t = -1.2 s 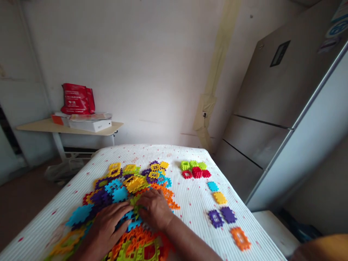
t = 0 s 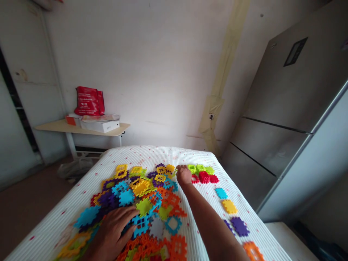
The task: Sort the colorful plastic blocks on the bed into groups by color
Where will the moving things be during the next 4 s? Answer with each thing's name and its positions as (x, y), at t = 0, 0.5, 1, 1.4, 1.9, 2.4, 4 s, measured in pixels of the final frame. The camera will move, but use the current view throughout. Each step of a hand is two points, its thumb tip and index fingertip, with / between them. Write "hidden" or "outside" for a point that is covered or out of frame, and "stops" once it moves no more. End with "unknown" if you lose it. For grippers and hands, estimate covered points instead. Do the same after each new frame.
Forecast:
solid lime green square block: (144, 207) (144, 207) (144, 207) (144, 207) (144, 207) (144, 207) (130, 209)
left hand: (135, 225)/(139, 213) (134, 225)/(139, 213) (134, 226)/(139, 213) (134, 226)/(138, 214) (135, 225)/(139, 214) (133, 225)/(138, 213) (126, 218)/(125, 211)
right hand: (180, 170)/(177, 170) (175, 179)/(175, 181) (174, 178)/(174, 178) (174, 176)/(174, 176) (179, 177)/(177, 177) (180, 177)/(177, 175) (140, 205)/(136, 198)

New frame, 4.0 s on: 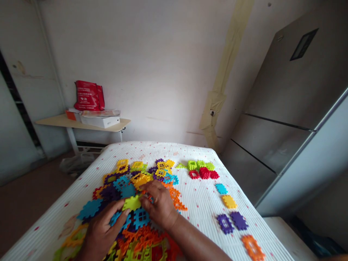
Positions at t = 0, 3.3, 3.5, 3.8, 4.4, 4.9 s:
solid lime green square block: (132, 203) (210, 164) stops
yellow four-pane window block: (160, 173) (160, 173) (160, 173) (160, 173) (160, 175) (154, 187)
right hand: (141, 199)/(137, 192) (210, 167)/(213, 166) (211, 165)/(214, 163) (200, 160)/(199, 155) (161, 180)/(158, 175) (156, 195)/(155, 190)

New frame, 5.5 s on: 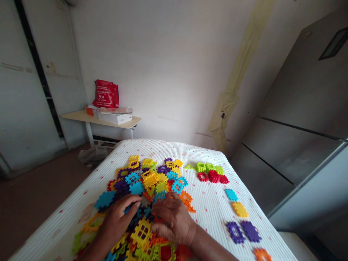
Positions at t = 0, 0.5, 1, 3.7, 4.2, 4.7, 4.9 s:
lime green square block: (161, 187) (160, 187) (159, 188) (221, 168) (220, 168) stops
right hand: (152, 228)/(151, 214) (165, 189)/(164, 179) (166, 187)/(161, 181) (219, 170)/(222, 169) (215, 163)/(215, 161) (164, 166)/(160, 164) (152, 163)/(155, 159)

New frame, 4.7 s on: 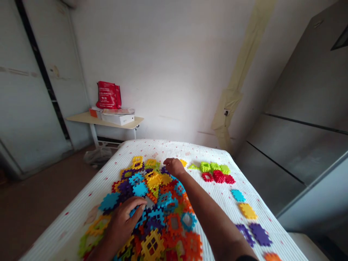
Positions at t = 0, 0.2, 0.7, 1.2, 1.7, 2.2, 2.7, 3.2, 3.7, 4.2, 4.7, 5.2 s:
lime green triangular block: (156, 165) (156, 165) (153, 164) (151, 168) (158, 162) (158, 162) (177, 167) (194, 171) (196, 181) (193, 177) (193, 178) (193, 165)
right hand: (167, 167)/(163, 164) (156, 164)/(159, 159) (154, 169)/(158, 163) (156, 169)/(155, 162) (157, 164)/(156, 163) (156, 163)/(155, 164) (180, 165)/(176, 162) (196, 174)/(190, 172) (202, 175)/(198, 172) (195, 182)/(195, 178) (199, 181)/(190, 173) (198, 168)/(194, 163)

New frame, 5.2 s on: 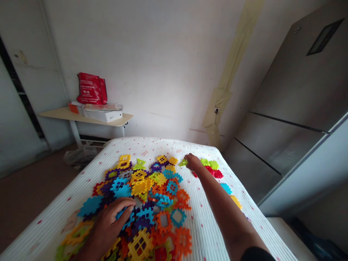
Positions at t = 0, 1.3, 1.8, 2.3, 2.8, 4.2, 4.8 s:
lime green triangular block: (154, 175) (154, 175) (154, 175) (154, 177) (184, 169) (183, 163) (183, 163)
right hand: (189, 165)/(184, 160) (184, 165)/(184, 160) (180, 163)/(178, 158) (156, 183)/(155, 176) (189, 169)/(186, 169) (188, 161)/(185, 159) (186, 162)/(185, 160)

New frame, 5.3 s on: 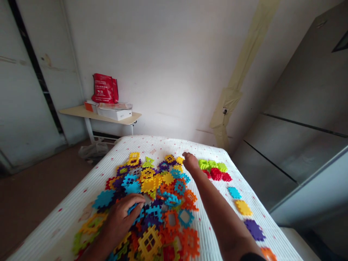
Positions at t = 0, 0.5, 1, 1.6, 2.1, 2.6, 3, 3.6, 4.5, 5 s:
interlocked lime green triangular blocks: (148, 162) (148, 162) (151, 162) (167, 165) (164, 191) (153, 205) (149, 212) (146, 208) (148, 206) (147, 198)
left hand: (143, 203)/(145, 205) (143, 203)/(145, 203) (143, 203)/(145, 204) (143, 204)/(145, 205) (149, 205)/(149, 187) (149, 204)/(152, 190) (145, 203)/(153, 190) (143, 205)/(148, 194) (145, 204)/(143, 209) (142, 198)/(140, 205)
right hand: (186, 160)/(182, 157) (152, 164)/(144, 161) (155, 162)/(154, 161) (173, 166)/(168, 163) (167, 191)/(163, 186) (156, 197)/(160, 201) (155, 206)/(150, 207) (159, 202)/(149, 200) (151, 201)/(155, 197) (137, 213)/(152, 196)

